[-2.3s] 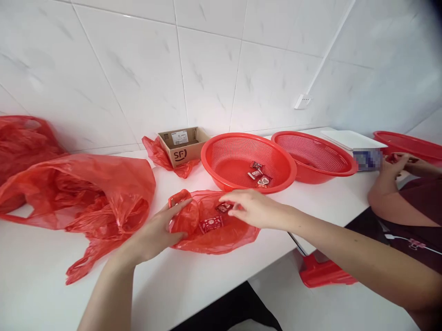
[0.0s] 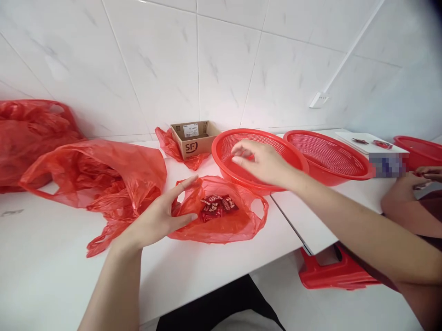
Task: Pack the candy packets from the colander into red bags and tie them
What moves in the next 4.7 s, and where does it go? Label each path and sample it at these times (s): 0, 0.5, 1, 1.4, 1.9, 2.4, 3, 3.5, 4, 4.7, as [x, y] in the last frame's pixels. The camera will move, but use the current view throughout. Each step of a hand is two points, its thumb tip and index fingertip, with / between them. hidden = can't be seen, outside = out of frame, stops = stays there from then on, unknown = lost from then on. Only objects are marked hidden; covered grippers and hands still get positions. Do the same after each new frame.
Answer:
red plastic bag: [218, 213] [220, 213] [220, 213] [220, 214] [220, 214] [220, 212] [219, 213] [219, 214] [219, 216] [217, 223]
bunch of small candy packets: hidden [254, 174] [250, 177] [247, 180] [249, 178] [220, 208] hidden hidden hidden hidden
bunch of dark candy packets: hidden hidden [267, 164] [267, 164] [267, 164] [264, 171] [262, 179] [253, 179] [243, 187] [217, 201]
left hand: [197, 213]/[196, 177] [199, 213]/[199, 180] [200, 211]/[199, 179] [201, 210]/[197, 179] [202, 209]/[198, 178] [200, 207]/[193, 174] [199, 205]/[193, 174] [199, 203]/[192, 173] [200, 203]/[194, 172] [196, 202]/[193, 180]
right hand: [235, 165]/[232, 160] [255, 184]/[255, 181] unknown

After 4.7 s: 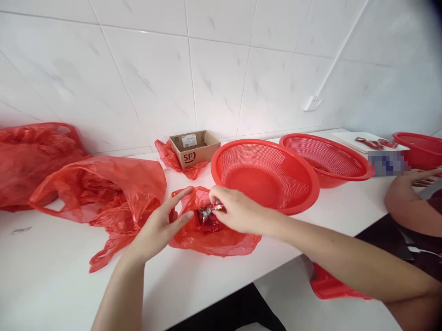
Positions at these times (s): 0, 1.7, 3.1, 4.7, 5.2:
red plastic bag: [214, 232] [171, 220] [194, 251] [188, 247] [172, 258]
left hand: [193, 212]/[191, 190] outside [126, 267]/[102, 225] [180, 272]/[164, 253] [148, 192]/[158, 194]
right hand: [216, 210]/[217, 204] [259, 106]/[261, 114] [230, 254]/[219, 221] [213, 252]/[209, 235] [205, 216]/[201, 211]

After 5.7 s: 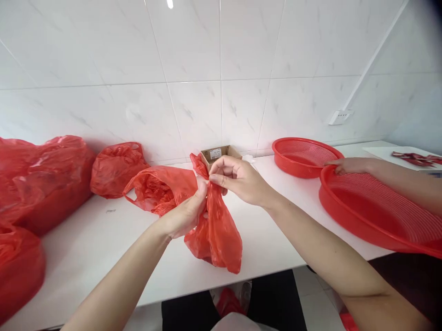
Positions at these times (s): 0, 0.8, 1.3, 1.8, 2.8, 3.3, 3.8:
red plastic bag: [215, 230] [215, 232] [226, 231] [223, 232] [222, 239] [226, 233] [229, 229]
right hand: [210, 176]/[215, 177] [231, 210]/[230, 204] [227, 193]/[220, 190] [233, 194]/[226, 197] [219, 195]/[212, 192] [247, 190]/[244, 191] [241, 210]/[234, 202]

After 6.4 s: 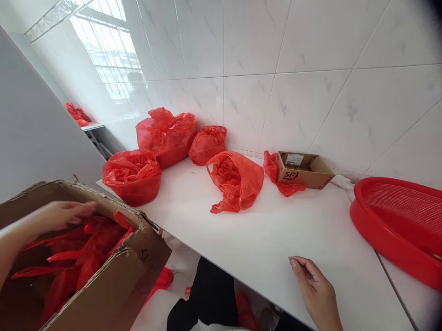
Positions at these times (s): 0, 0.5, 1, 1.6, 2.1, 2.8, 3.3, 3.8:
red plastic bag: hidden hidden hidden [222, 162] [276, 227] [299, 238] [302, 252] [311, 245]
right hand: [294, 263]/[291, 262] [294, 261]/[288, 262] [291, 260]/[286, 262] [292, 261]/[287, 264] [284, 237]/[298, 213] [366, 259]/[367, 245] [328, 251]/[328, 229] [398, 276]/[372, 260]

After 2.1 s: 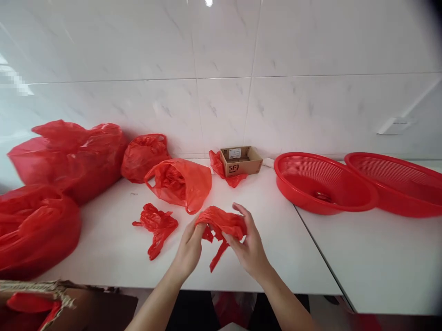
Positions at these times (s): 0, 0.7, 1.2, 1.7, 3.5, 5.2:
red plastic bag: [221, 225] [244, 226] [245, 238] [255, 226] [248, 254] [247, 252]
red and gold candy packets: hidden hidden hidden hidden [331, 226] [244, 250]
left hand: [205, 217]/[209, 230] [190, 219]/[196, 219] [233, 235]/[236, 233] [206, 224]/[217, 218] [222, 244]/[210, 213] [226, 244]/[212, 218]
right hand: [229, 232]/[236, 205] [287, 221]/[286, 210] [262, 228]/[259, 209] [303, 224]/[290, 220] [339, 245]/[337, 239] [295, 218]/[290, 215]

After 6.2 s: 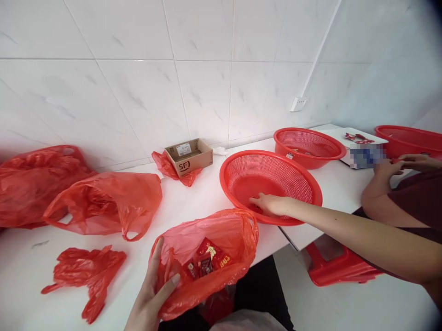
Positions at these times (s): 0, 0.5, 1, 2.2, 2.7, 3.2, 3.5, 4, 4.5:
red plastic bag: [207, 259] [208, 258] [201, 259] [177, 273] [155, 236] [163, 231] [153, 256] [145, 257] [143, 251]
small red candy packets: [256, 204] [244, 187] [209, 260] hidden hidden hidden hidden hidden hidden
left hand: [175, 264]/[160, 240] [179, 262]/[162, 238] [170, 270]/[155, 243] [93, 283]/[91, 292] [52, 211]/[21, 245] [21, 172]/[58, 171] [177, 215]/[187, 183] [148, 171]/[141, 208] [152, 187]/[151, 205]
right hand: [262, 215]/[255, 209] [235, 186]/[234, 184] [231, 202]/[221, 199] [237, 191]/[235, 192] [219, 176]/[220, 171] [215, 166]/[218, 152] [140, 181]/[125, 165] [169, 193]/[164, 193] [150, 220]/[155, 216]

